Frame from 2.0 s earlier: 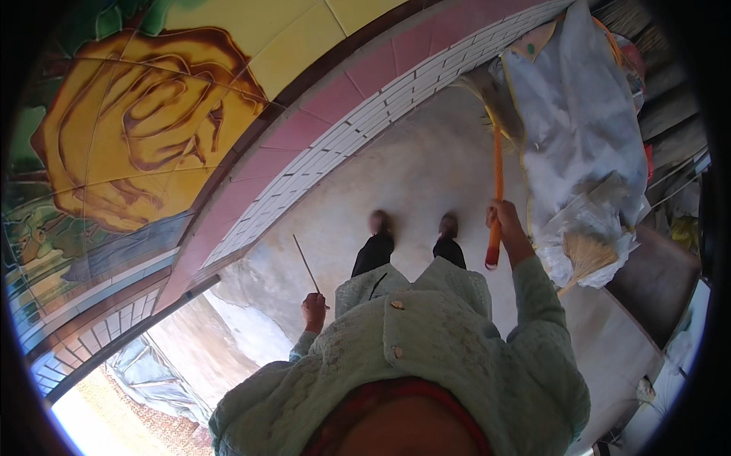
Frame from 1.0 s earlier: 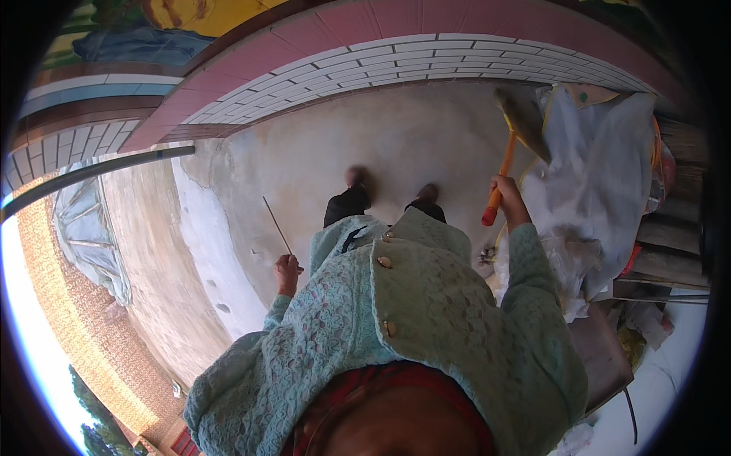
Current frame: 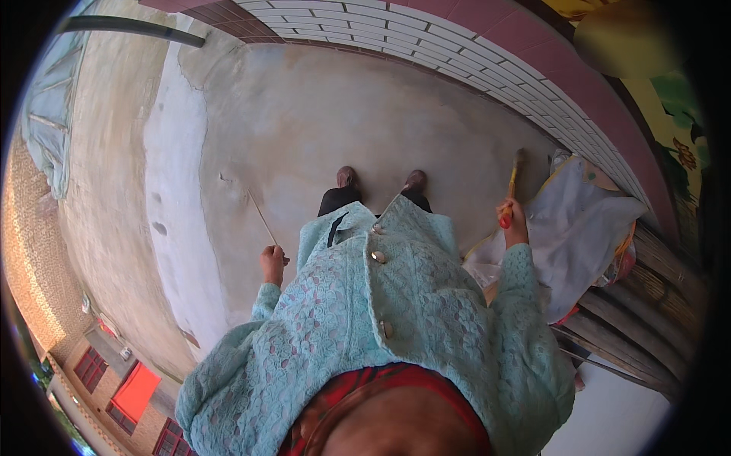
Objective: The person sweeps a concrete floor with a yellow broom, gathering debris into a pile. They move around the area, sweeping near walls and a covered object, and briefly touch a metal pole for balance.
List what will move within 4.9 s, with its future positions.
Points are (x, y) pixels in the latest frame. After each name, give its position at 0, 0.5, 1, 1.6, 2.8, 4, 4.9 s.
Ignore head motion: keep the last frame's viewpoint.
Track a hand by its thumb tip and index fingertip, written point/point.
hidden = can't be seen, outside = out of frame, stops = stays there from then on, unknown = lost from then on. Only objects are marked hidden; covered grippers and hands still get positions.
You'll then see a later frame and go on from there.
yellow straw broom with orange handle: (513, 185) (418, 134) (481, 150) (358, 116) (281, 109) (272, 98) (275, 75)
thin straw stick: (264, 221) (260, 221) (273, 228) (265, 241) (281, 255) (357, 56) hidden
left hand: (278, 246)/(282, 248) (280, 247)/(284, 248) (292, 253)/(296, 253) (287, 262)/(291, 262) (302, 269)/(307, 270) (333, 75)/(331, 78) (256, 193)/(253, 187)
right hand: (503, 198)/(507, 203) (427, 164)/(434, 169) (485, 179)/(489, 183) (397, 152)/(401, 153) (328, 117)/(337, 119) (323, 124)/(323, 124) (286, 102)/(290, 100)

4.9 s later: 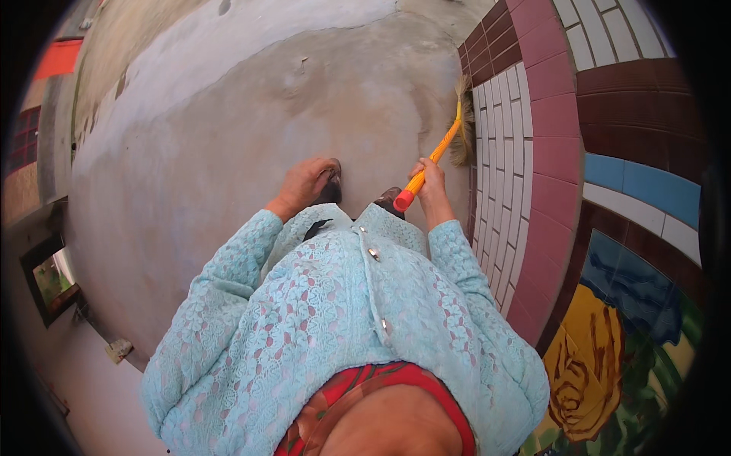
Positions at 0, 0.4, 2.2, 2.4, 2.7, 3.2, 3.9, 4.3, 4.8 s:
yellow straw broom with orange handle: (448, 139) (420, 100) (386, 79) (391, 55) (352, 24) (239, 77) (324, 56) (351, 23) (303, 78)
left hand: (327, 176)/(331, 170) (267, 237)/(268, 235) unknown
right hand: (421, 158)/(424, 162) (425, 159)/(428, 161) (403, 77)/(399, 79) (416, 62)/(414, 63) (392, 61)/(376, 59) (295, 100)/(282, 102) (361, 54)/(360, 58) (388, 40)/(386, 40) (348, 80)/(344, 84)

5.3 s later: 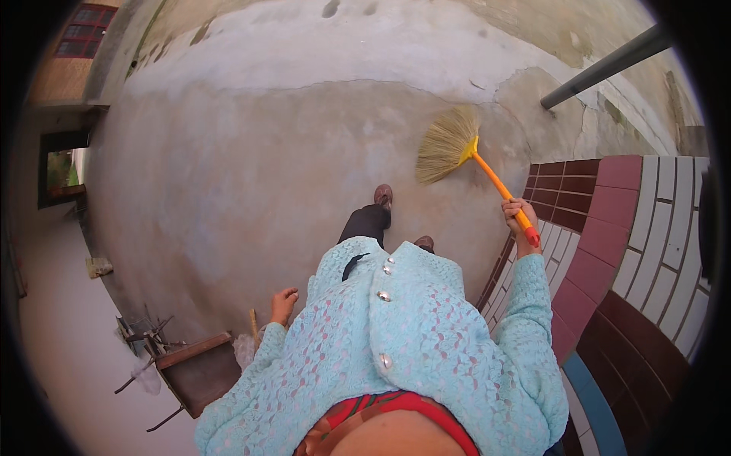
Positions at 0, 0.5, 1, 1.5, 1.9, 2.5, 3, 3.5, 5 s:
yellow straw broom with orange handle: (487, 171) (469, 123) (459, 119) (526, 121) (500, 117) (519, 85) (470, 60) (533, 88) (545, 108)
left hand: (296, 294)/(295, 290) (322, 191)/(324, 187) (312, 193)/(313, 191) (329, 184)/(328, 182) (329, 197)/(329, 195) (329, 166)/(332, 168) (326, 88)/(328, 92) (336, 76)/(335, 81) (495, 2)/(497, 7)
right hand: (513, 200)/(509, 201) (507, 195)/(500, 180) (489, 147)/(483, 149) (551, 158)/(549, 160) (541, 165)/(536, 163) (561, 126)/(554, 122) (509, 96)/(503, 95) (553, 121)/(548, 119) (438, 84)/(463, 119)

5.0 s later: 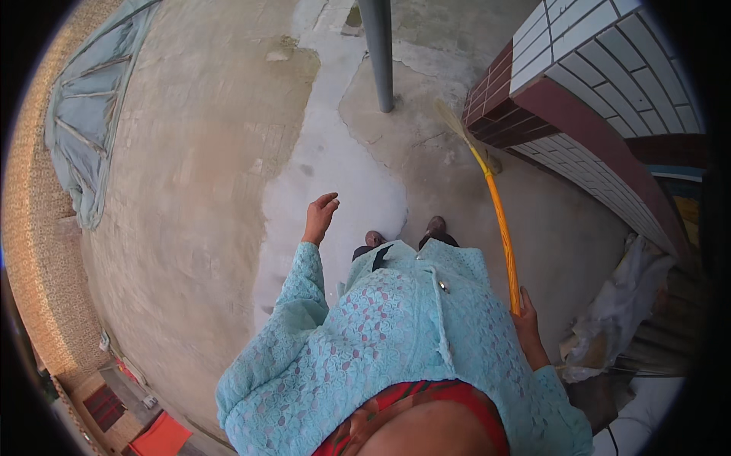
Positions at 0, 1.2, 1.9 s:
yellow straw broom with orange handle: (492, 186) (459, 193) (535, 218)
left hand: (337, 202)/(337, 195) (324, 273)/(324, 268) (323, 277)/(324, 273)
right hand: (510, 314)/(524, 287) (474, 238)/(473, 231) (531, 235)/(534, 236)

